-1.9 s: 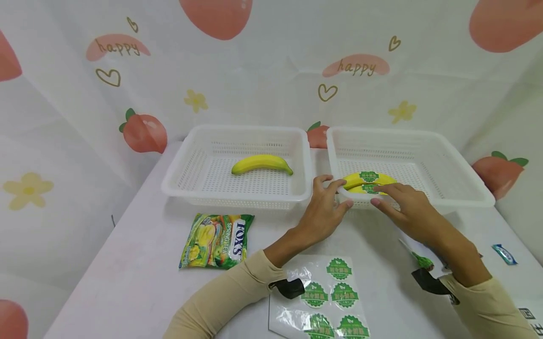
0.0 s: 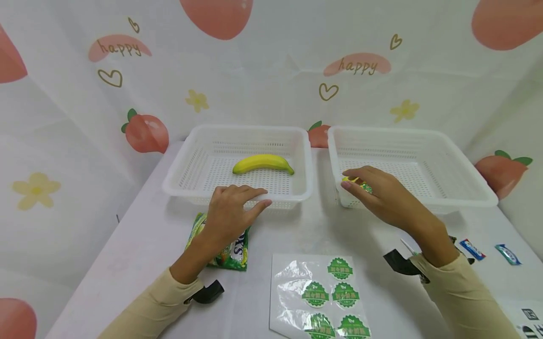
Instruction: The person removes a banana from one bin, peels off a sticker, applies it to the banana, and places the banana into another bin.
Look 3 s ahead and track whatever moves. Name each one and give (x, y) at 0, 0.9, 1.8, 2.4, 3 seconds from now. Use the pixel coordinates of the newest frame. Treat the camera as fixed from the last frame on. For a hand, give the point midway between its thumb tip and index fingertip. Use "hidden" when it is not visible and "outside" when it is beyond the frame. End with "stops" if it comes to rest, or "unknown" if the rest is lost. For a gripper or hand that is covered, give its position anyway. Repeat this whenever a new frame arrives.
yellow banana: (263, 162) (263, 162) (263, 162) (258, 166) (258, 152)
right hand: (342, 183) (259, 152) (264, 157) (269, 168) (271, 156)

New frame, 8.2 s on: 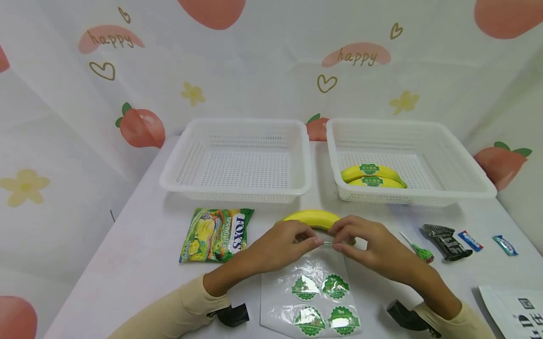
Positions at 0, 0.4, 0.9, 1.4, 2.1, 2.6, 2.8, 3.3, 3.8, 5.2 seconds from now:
yellow banana: (315, 218) (315, 218) (315, 218) (315, 220) (315, 221) (315, 222) (314, 222) (316, 224) (317, 225) (329, 230)
round green sticker: (327, 244) (320, 236) (320, 221) (316, 214) (314, 216) (313, 221) (313, 222) (314, 224) (314, 224) (330, 226)
left hand: (319, 247) (313, 248) (311, 226) (307, 216) (303, 220) (308, 221) (308, 224) (310, 226) (310, 228) (345, 183)
right hand: (333, 252) (327, 252) (327, 220) (323, 215) (320, 215) (311, 226) (310, 227) (316, 228) (321, 230) (342, 230)

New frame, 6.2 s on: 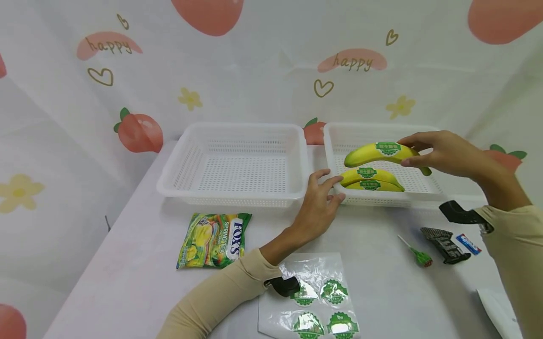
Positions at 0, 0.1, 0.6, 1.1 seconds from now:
yellow banana: (387, 152) (383, 150) (374, 153) (369, 161)
round green sticker: (388, 149) (383, 147) (373, 150) (366, 158)
right hand: (399, 154) (394, 152) (385, 154) (379, 162)

